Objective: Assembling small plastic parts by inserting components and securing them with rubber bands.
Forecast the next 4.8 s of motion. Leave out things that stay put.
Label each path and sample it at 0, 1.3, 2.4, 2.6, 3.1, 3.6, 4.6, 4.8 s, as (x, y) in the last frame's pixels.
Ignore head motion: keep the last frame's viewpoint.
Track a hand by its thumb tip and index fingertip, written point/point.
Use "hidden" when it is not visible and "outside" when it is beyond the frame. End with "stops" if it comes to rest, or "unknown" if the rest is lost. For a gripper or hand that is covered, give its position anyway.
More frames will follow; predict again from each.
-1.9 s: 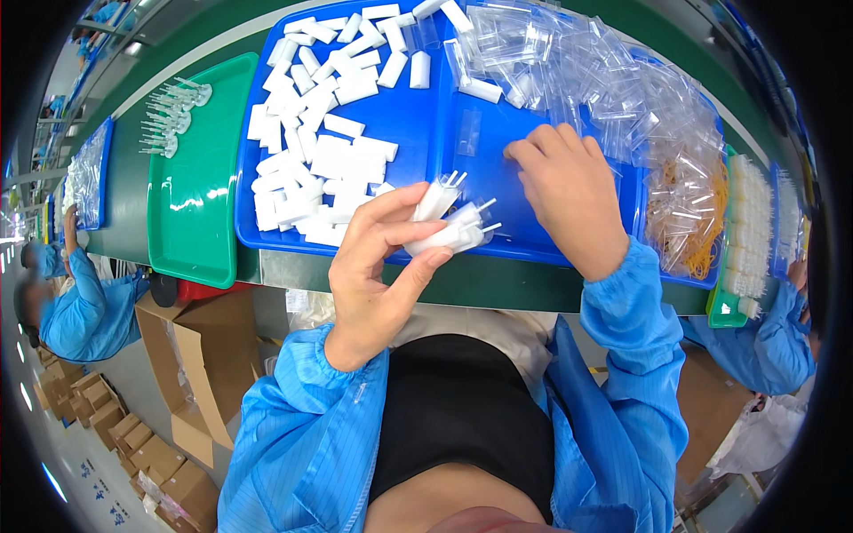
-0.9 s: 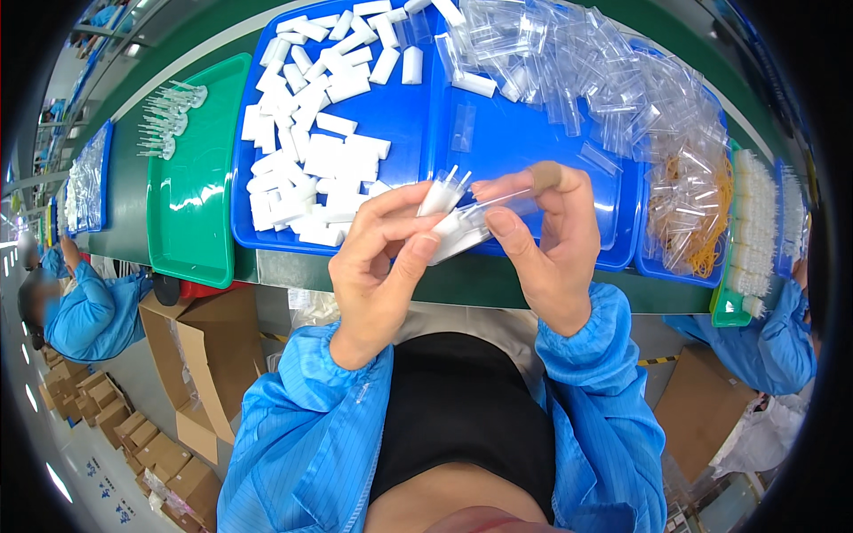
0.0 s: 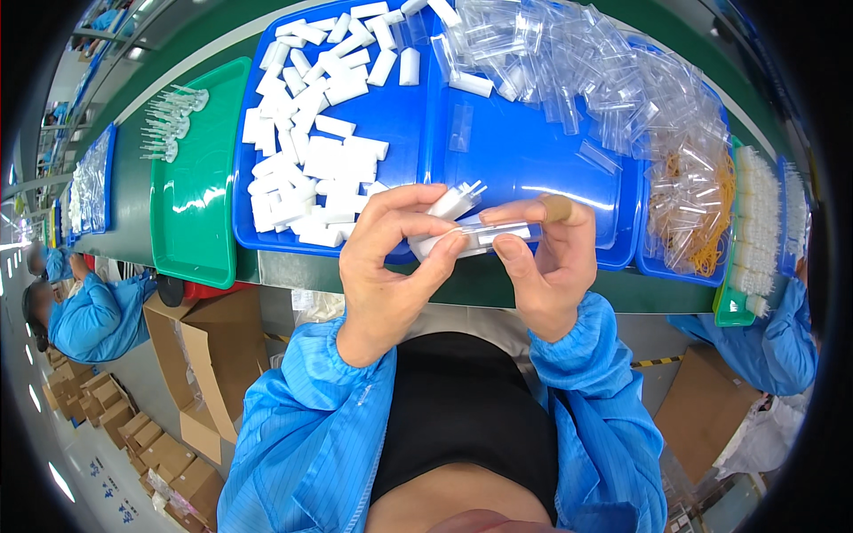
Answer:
bundle of white plastic parts on pins: (453, 229) (470, 231) (479, 202) (490, 198) (495, 208) (512, 188) (512, 289) (521, 271)
yellow rubber band: hidden hidden hidden hidden (738, 241) (588, 193) (563, 270) (513, 276)
left hand: (453, 239)/(447, 225) (457, 266)/(431, 176) (526, 231)/(503, 184) (541, 223)/(519, 175) (553, 236)/(535, 211) (561, 218)/(545, 206) (548, 308)/(553, 228) (516, 266)/(533, 168)
right hand: (492, 239)/(526, 203) (489, 241)/(500, 191) (726, 255)/(737, 249) (724, 250)/(731, 248) (728, 219)/(735, 223) (599, 201)/(620, 145) (587, 297)/(625, 151) (489, 335)/(539, 230)

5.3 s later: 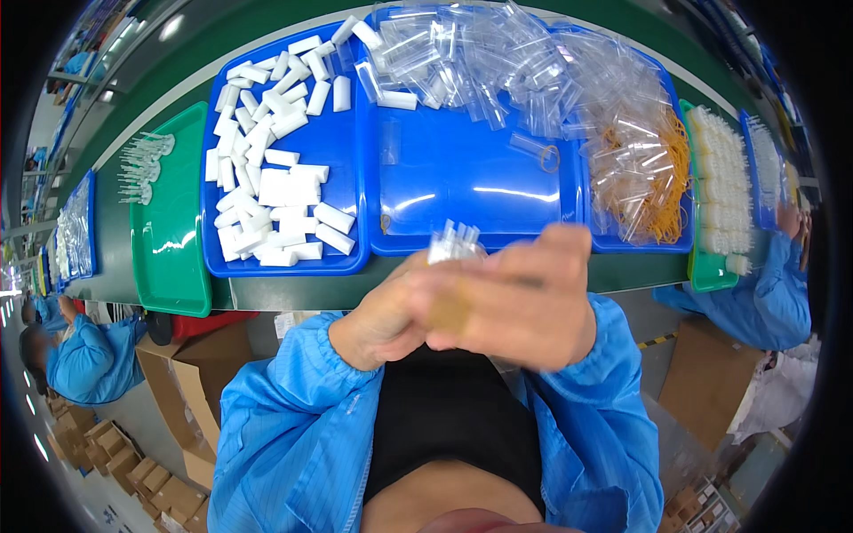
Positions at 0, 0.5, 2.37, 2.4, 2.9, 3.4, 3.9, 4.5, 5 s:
bundle of white plastic parts on pins: (454, 253) (472, 270) (471, 262) (469, 264) (470, 270) (467, 281) (662, 237) (728, 259) (733, 276)
yellow rubber band: (462, 266) (470, 260) (472, 275) (471, 272) (470, 260) (472, 274) (667, 237) hidden hidden
left hand: (465, 251)/(476, 258) (473, 259)/(464, 166) (454, 285)/(446, 216) (449, 283)/(439, 212) (456, 312)/(450, 216) (450, 311)/(456, 231) (451, 276)/(440, 194) (354, 216)/(350, 176) (259, 162)/(250, 133)
right hand: (453, 325)/(454, 308) (449, 294)/(463, 237) (514, 234)/(484, 230) (516, 235)/(487, 227) (500, 250)/(479, 221) (482, 304)/(501, 233) (654, 251)/(683, 224) (721, 256)/(734, 266) (754, 269)/(765, 260)

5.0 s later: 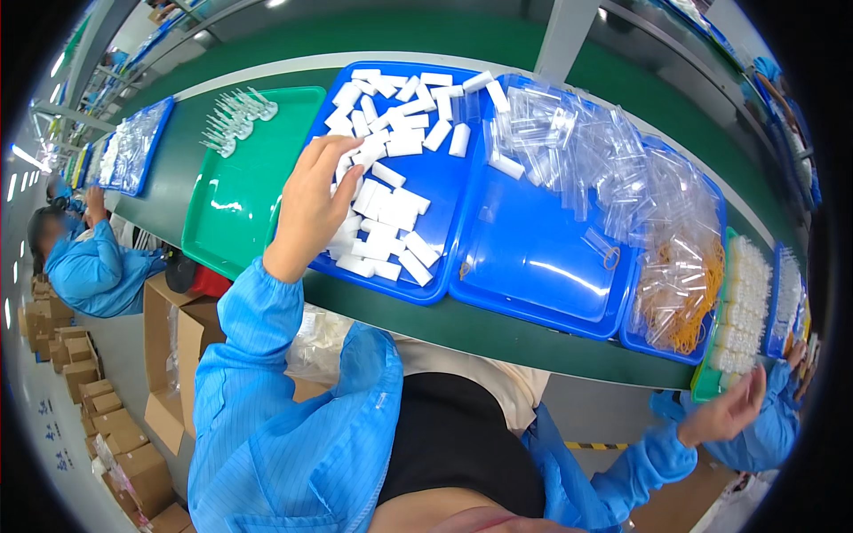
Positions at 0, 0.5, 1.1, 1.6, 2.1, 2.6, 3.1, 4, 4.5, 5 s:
plastic base with thin prongs: (220, 144) (220, 144) (220, 144) (220, 144) (217, 138) (214, 133) (265, 181) (470, 303) (391, 262) (370, 252)
white plastic wedge: hidden hidden hidden hidden hidden (448, 141) (449, 154) (497, 300) (413, 255) (393, 235)
clear plastic sleeve: (488, 213) (501, 227) (516, 242) (528, 239) hidden hidden hidden (527, 229) stops
pile of white plastic wedges: (386, 173) (374, 177) (380, 180) (380, 191) (364, 182) stops
left hand: (361, 170)/(362, 140) (426, 128)/(439, 98) (445, 159)/(455, 131) (407, 119)/(403, 95) (235, 145)/(234, 141) (226, 145)/(229, 134) (269, 209)/(265, 188) (452, 312)/(469, 298) (392, 286)/(394, 274) (381, 266)/(378, 247)
right hand: (748, 377)/(760, 370) (490, 225)/(489, 203) (519, 276)/(519, 258) (531, 265)/(530, 248) (526, 218)/(525, 198) (463, 143)/(449, 134) (453, 162)/(441, 140) (506, 302)/(510, 265) (456, 221)/(454, 189) (417, 194)/(415, 164)

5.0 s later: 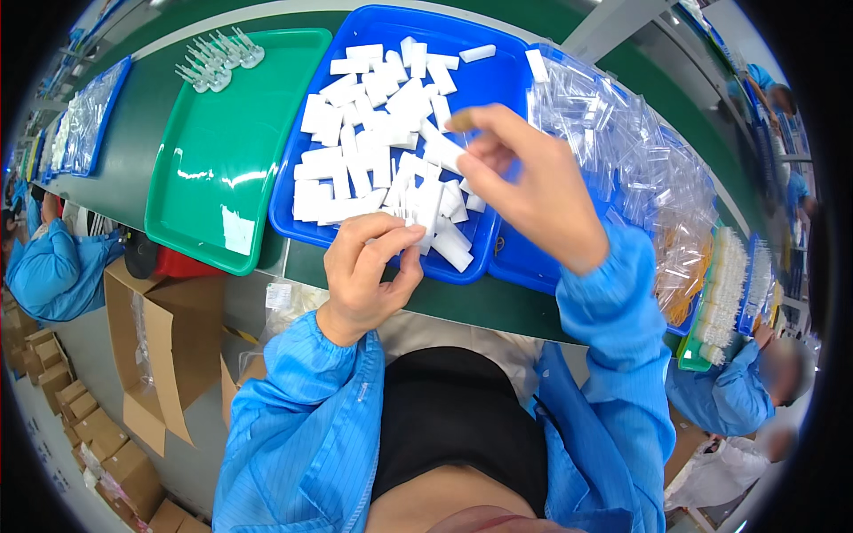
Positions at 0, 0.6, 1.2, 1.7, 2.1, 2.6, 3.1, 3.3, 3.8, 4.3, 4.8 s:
plastic base with thin prongs: (412, 232) (493, 212) (521, 254) (497, 263) (426, 223) (418, 223) (476, 210) (499, 220) (531, 260) (515, 283) (429, 218)
white plastic wedge: (428, 209) (495, 195) hidden hidden hidden hidden hidden hidden hidden hidden hidden
white plastic wedge: (446, 149) (518, 218) (545, 234) (507, 270) (432, 202) (423, 199) hidden hidden hidden hidden hidden
white plastic wedge: hidden hidden hidden hidden hidden (439, 83) (502, 207) (521, 222) (547, 223) (522, 286) (425, 199)
left hand: (408, 243)/(417, 225) (468, 241)/(493, 221) (488, 292)/(519, 278) (471, 278)/(479, 261) (421, 241)/(420, 227) (416, 237)/(424, 226) (469, 259)/(495, 233) (468, 260)/(495, 236) (491, 294)/(527, 282) (471, 283)/(497, 273) (398, 237)/(422, 220)
right hand: (465, 165)/(463, 130) (513, 237)/(512, 202) (561, 224)/(541, 208) (504, 287)/(505, 256) (473, 120)/(474, 85) (437, 98)/(443, 83) (483, 221)/(501, 183) (519, 234)/(521, 194) (560, 217)/(560, 191) (521, 304)/(527, 269) (450, 157)/(452, 140)

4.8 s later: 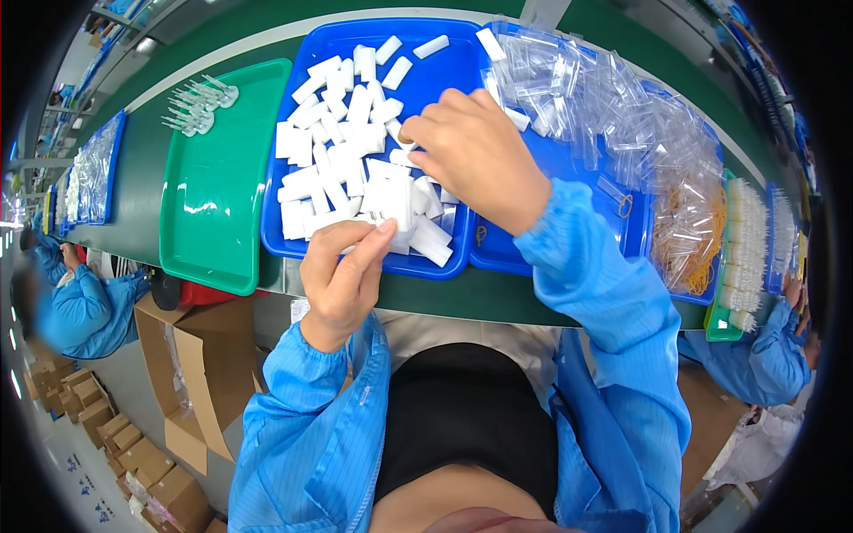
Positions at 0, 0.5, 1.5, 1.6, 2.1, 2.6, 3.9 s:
plastic base with thin prongs: (389, 220) (385, 217) (468, 251) (462, 254) (403, 222) (433, 233) (480, 250)
white plastic wedge: (403, 136) (413, 137) (489, 245) (483, 248) (408, 204) (445, 224) hidden
white plastic wedge: hidden hidden (409, 123) (409, 123) (398, 118) (466, 140) (492, 244)
left hand: (379, 242)/(391, 222) (374, 245)/(388, 223) (455, 268)/(461, 255) (446, 263)/(447, 252) (399, 239)/(392, 228) (416, 264)/(429, 249) (460, 275)/(462, 251)
right hand: (418, 156)/(417, 138) (434, 142)/(422, 116) (495, 264)/(503, 234) (486, 271)/(492, 239) (408, 127)/(418, 115) (468, 145)/(448, 114) (490, 266)/(498, 231)

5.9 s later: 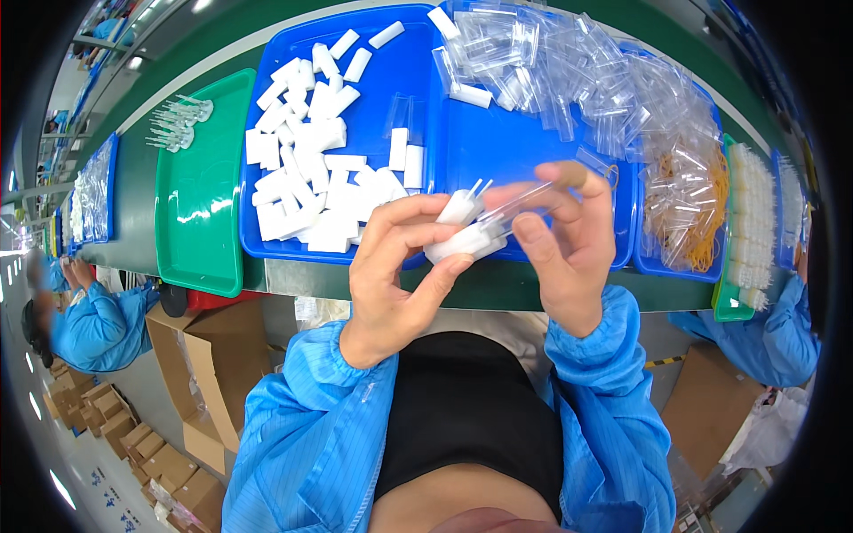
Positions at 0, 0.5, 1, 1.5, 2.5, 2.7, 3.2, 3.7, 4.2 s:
plastic base with thin prongs: (461, 232) (453, 233) (451, 235) (450, 231) (465, 242) (473, 248) (426, 218) (380, 207) (378, 209)
clear plastic sleeve: (517, 204) (505, 217) (503, 231) (484, 228) hidden hidden hidden hidden hidden
clear plastic sleeve: (417, 120) (417, 120) (417, 120) (417, 120) (417, 120) (417, 120) (417, 120) (379, 105) (343, 92)
left hand: (465, 257)/(452, 228) (460, 251)/(451, 224) (460, 246)/(456, 230) (457, 249)/(454, 217) (460, 286)/(438, 250) (466, 290)/(451, 232) (438, 251)/(422, 212) (399, 231)/(373, 202) (397, 237)/(375, 206)
right hand: (517, 219)/(538, 167) (497, 233)/(530, 191) (495, 244)/(527, 203) (497, 225)/(512, 194) (488, 258)/(501, 205) (496, 268)/(494, 224) (458, 123)/(449, 102) (362, 115)/(371, 86) (357, 105)/(343, 72)

